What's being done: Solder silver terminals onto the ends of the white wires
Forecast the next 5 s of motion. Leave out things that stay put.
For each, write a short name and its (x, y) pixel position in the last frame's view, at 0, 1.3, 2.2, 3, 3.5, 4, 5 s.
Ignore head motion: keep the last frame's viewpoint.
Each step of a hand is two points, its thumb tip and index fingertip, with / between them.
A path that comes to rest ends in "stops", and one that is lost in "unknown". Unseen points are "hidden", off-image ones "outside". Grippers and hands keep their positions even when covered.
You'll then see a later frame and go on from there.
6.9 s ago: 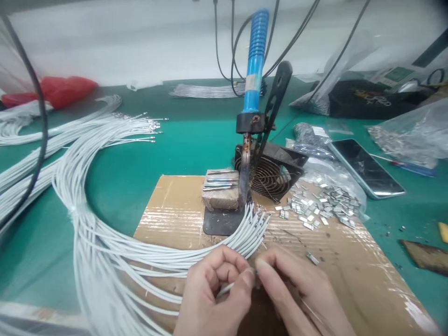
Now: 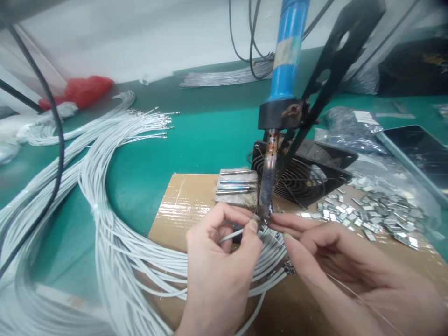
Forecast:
right hand: (283, 235)/(297, 265) (282, 240)/(295, 267) (284, 237)/(294, 260) (285, 238)/(292, 261) (277, 226)/(289, 245) (282, 236)/(290, 262) (281, 236)/(285, 252)

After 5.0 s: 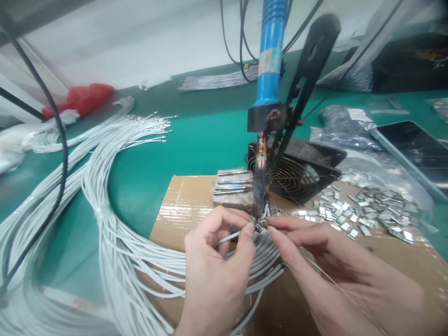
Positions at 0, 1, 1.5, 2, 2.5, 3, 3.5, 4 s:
white wire with silver terminal: (229, 237) (256, 306) outside outside hidden hidden hidden hidden
thin solder wire: (322, 272) (431, 285) outside outside outside outside outside hidden
small bunch of white wires with terminals: (269, 277) (269, 277) (269, 277) outside hidden hidden hidden hidden
white wire with bare connector end: hidden hidden hidden hidden hidden outside (264, 291) (252, 303)

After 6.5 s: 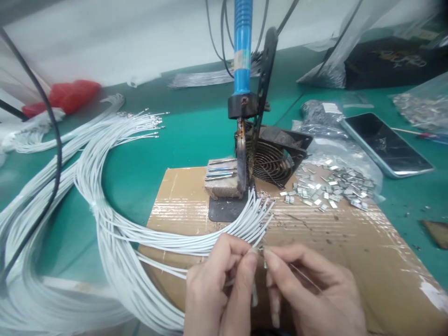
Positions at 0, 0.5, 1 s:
white wire with bare connector end: (235, 273) (238, 246) (241, 242)
left hand: (251, 249)/(255, 272) (264, 234)/(248, 251) (263, 236)/(247, 248)

